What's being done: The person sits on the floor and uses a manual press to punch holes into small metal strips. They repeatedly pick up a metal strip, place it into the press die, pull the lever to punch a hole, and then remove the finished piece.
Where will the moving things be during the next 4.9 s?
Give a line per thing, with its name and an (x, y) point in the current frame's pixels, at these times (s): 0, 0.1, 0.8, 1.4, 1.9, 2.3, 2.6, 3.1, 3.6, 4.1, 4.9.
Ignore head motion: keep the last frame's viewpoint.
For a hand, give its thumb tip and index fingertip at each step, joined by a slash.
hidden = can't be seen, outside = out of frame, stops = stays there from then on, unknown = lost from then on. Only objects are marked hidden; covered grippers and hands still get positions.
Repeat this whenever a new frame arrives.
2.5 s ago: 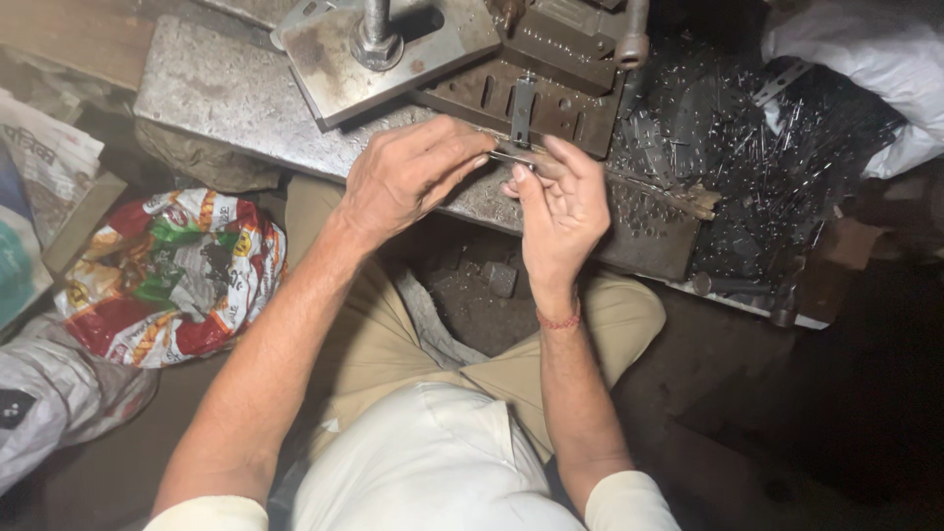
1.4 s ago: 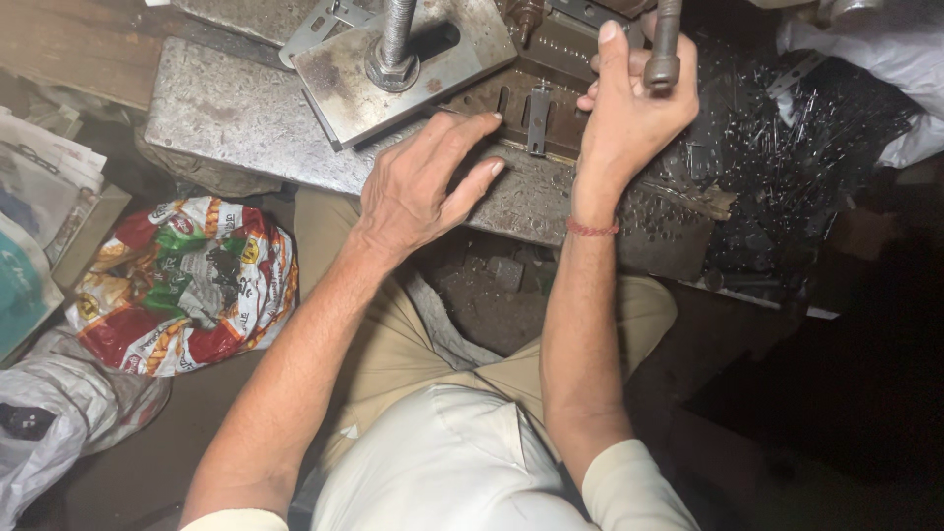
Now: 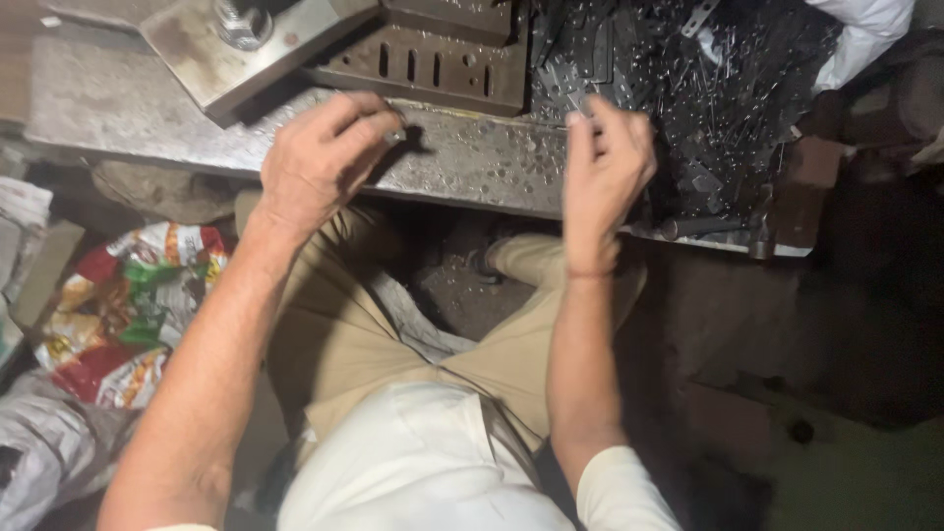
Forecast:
small perforated metal strip: (392, 136) (389, 127) (50, 312) hidden hidden hidden hidden hidden hidden hidden hidden
small perforated metal strip: hidden (590, 108) (598, 60) (517, 186) (508, 30) (498, 8) outside (397, 76) outside outside hidden
left hand: (389, 141)/(393, 122) (389, 139)/(389, 117) (60, 307)/(69, 307) (401, 215)/(380, 153) (371, 84)/(350, 41) (352, 56)/(337, 24) (344, 53)/(329, 19) (355, 77)/(352, 63) (364, 79)/(344, 28) (365, 80)/(346, 33) (391, 92)/(378, 44)
right hand: (572, 114)/(589, 92) (594, 121)/(614, 102) (605, 76)/(609, 67) (507, 187)/(513, 173) (513, 77)/(524, 36) outside (502, 15)/outside (426, 82)/(432, 60) outside outside (543, 99)/(549, 104)

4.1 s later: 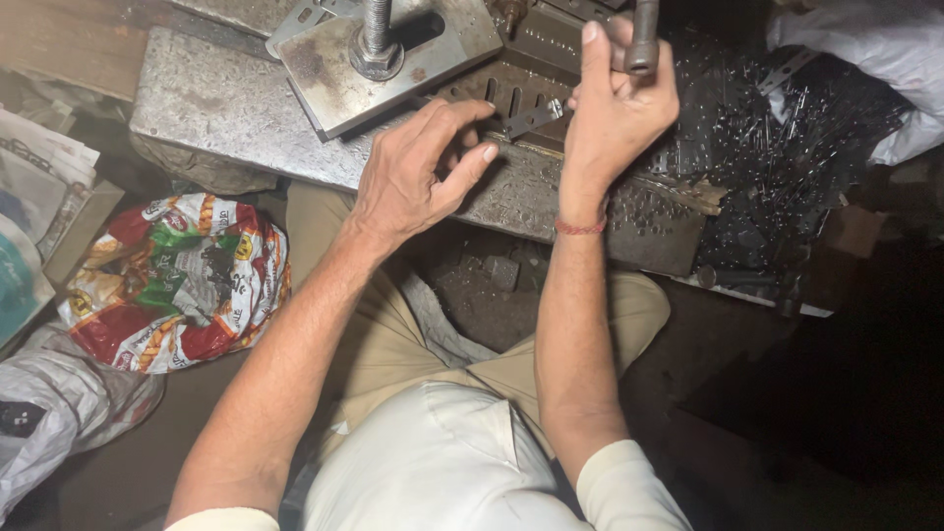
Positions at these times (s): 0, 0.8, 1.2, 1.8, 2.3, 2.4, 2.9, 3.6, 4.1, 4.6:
small perforated metal strip: (534, 118) (548, 125) (520, 190) hidden hidden hidden hidden hidden hidden hidden
small perforated metal strip: hidden hidden (687, 149) (626, 200) (569, 248) (548, 267) (514, 235) (627, 122) (729, 22) (683, 23)
left hand: (492, 154)/(485, 109) (510, 164)/(513, 124) (490, 203)/(487, 194) (167, 290)/(165, 287) (333, 265)/(323, 236) (428, 275)/(424, 234) (548, 258)/(564, 232) (488, 135)/(474, 121) (480, 134)/(469, 122) (479, 135)/(471, 125)
right hand: (596, 32)/(613, 25) (639, 176)/(643, 181) (682, 175)/(697, 166) (704, 103)/(709, 106) (582, 267)/(584, 267) (554, 275)/(560, 274) (532, 270)/(536, 263) (645, 29)/(656, 8) (701, 30)/outside (649, 60)/(660, 22)

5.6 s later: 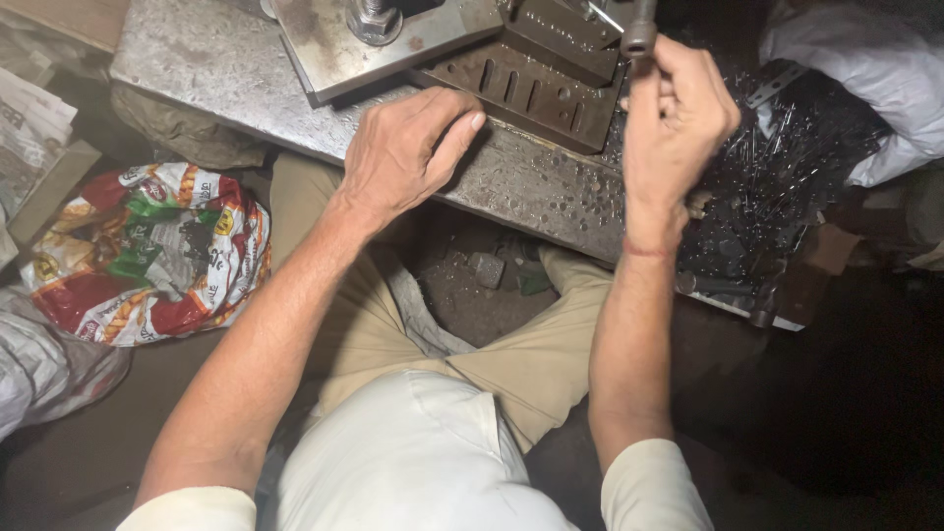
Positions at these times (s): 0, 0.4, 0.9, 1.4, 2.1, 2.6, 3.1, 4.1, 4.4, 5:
small perforated metal strip: hidden (515, 113) (515, 113) hidden hidden hidden (495, 209) hidden hidden hidden
small perforated metal strip: (606, 19) (568, 70) (513, 138) (592, 12) hidden hidden hidden hidden hidden hidden
small perforated metal strip: hidden hidden hidden hidden hidden hidden hidden (684, 44) (678, 60) (672, 99)
left hand: (480, 119)/(470, 112) (477, 122)/(471, 98) (486, 140)/(487, 117) (487, 133)/(484, 105) (487, 129)/(480, 99) (494, 154)/(502, 118) (485, 231)/(501, 192) (116, 234)/(128, 235) (169, 239)/(145, 250) (346, 222)/(343, 200)
right hand: (647, 57)/(640, 42) (602, 93)/(596, 74) (527, 152)/(540, 131) (613, 28)/(632, 36) outside/(610, 4) (633, 116)/(639, 127) (680, 163)/(702, 146) (670, 79)/(695, 44) (679, 84)/(692, 65) (674, 132)/(678, 113)

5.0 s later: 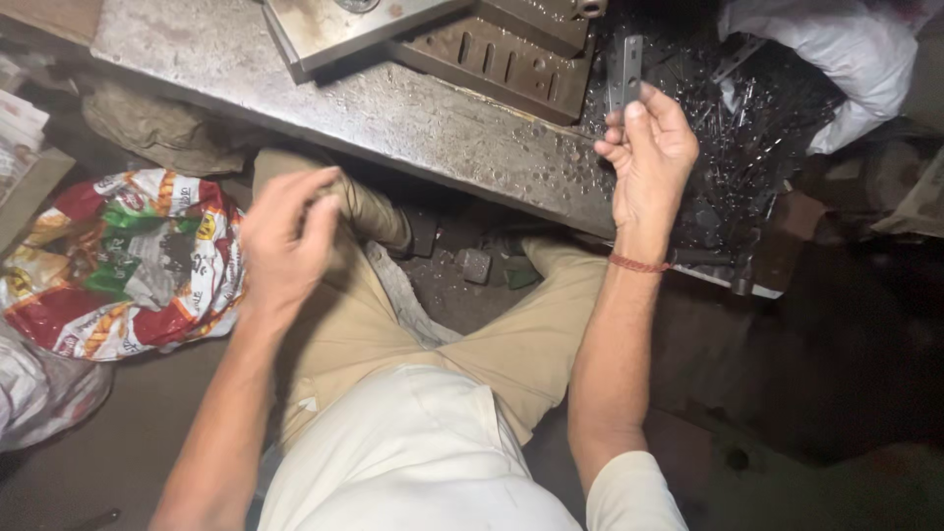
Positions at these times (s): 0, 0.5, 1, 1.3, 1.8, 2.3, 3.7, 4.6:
small perforated metal strip: (630, 72) (639, 41) (650, 3) outside (570, 48) hidden hidden hidden
left hand: (327, 199)/(324, 176) (453, 105)/(446, 90) (448, 106)/(441, 87) (443, 110)/(436, 91) (441, 100)/(427, 91) (434, 93)/(423, 91) stops
right hand: (634, 104)/(637, 85) outside (640, 15)/outside (594, 18)/outside (594, 72)/(599, 60) outside outside outside

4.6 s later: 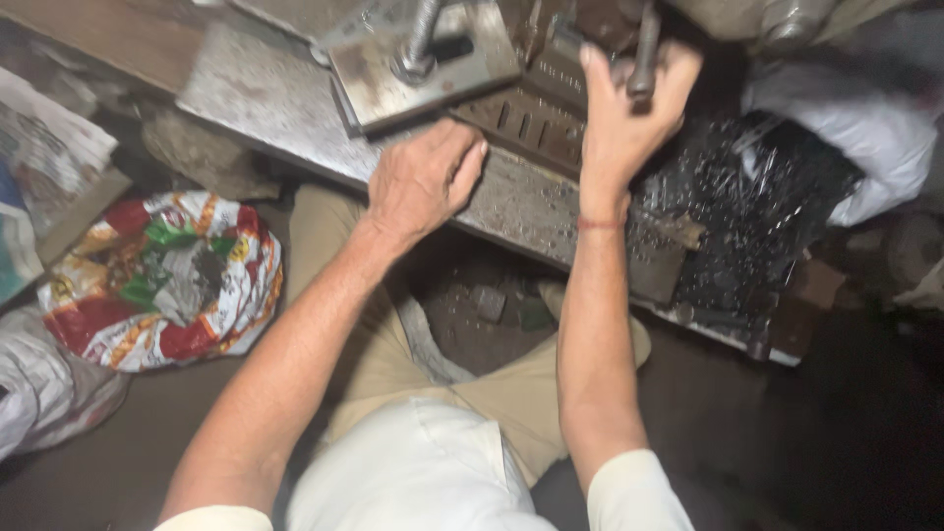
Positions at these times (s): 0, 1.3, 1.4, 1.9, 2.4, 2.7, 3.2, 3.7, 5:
thin dark metal piece: hidden (92, 97) (98, 213) (157, 113) hidden hidden hidden hidden hidden
left hand: (483, 148)/(472, 144) (102, 117)/(84, 105) (105, 231)/(95, 227) (164, 138)/(154, 119) (360, 17)/(376, 6) outside (112, 106)/(109, 115) (215, 255)/(204, 240) (537, 105)/(538, 79)
right hand: (591, 51)/(647, 55) (588, 307)/(614, 281) (553, 293)/(575, 264) (524, 321)/(546, 286) (558, 333)/(584, 299) (543, 332)/(569, 296) (508, 342)/(530, 310) (587, 312)/(599, 303) (656, 78)/(665, 54)

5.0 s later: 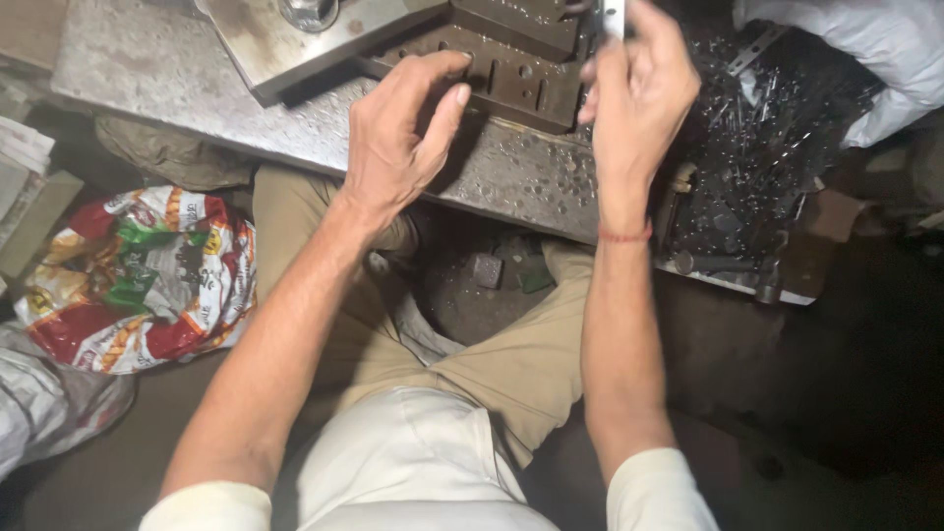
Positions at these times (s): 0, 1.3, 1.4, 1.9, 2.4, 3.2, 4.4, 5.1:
small perforated metal strip: hidden (468, 45) (465, 48) (461, 49) (451, 43) (497, 98) hidden hidden
small perforated metal strip: (612, 18) (501, 91) (529, 43) hidden hidden hidden hidden hidden
small perforated metal strip: hidden hidden hidden hidden hidden hidden (568, 213) (619, 66)
left hand: (468, 93)/(463, 62) (465, 109)/(456, 54) (465, 102)/(447, 40) (458, 105)/(447, 59) (453, 103)/(438, 53) (469, 106)/(478, 84) (205, 264)/(173, 243) (458, 283)/(487, 260)
right hand: (612, 35)/(619, 3) (537, 112)/(552, 89) (567, 69)/(588, 61) outside outside (654, 165)/(672, 158) (562, 214)/(574, 205) (605, 107)/(625, 78)

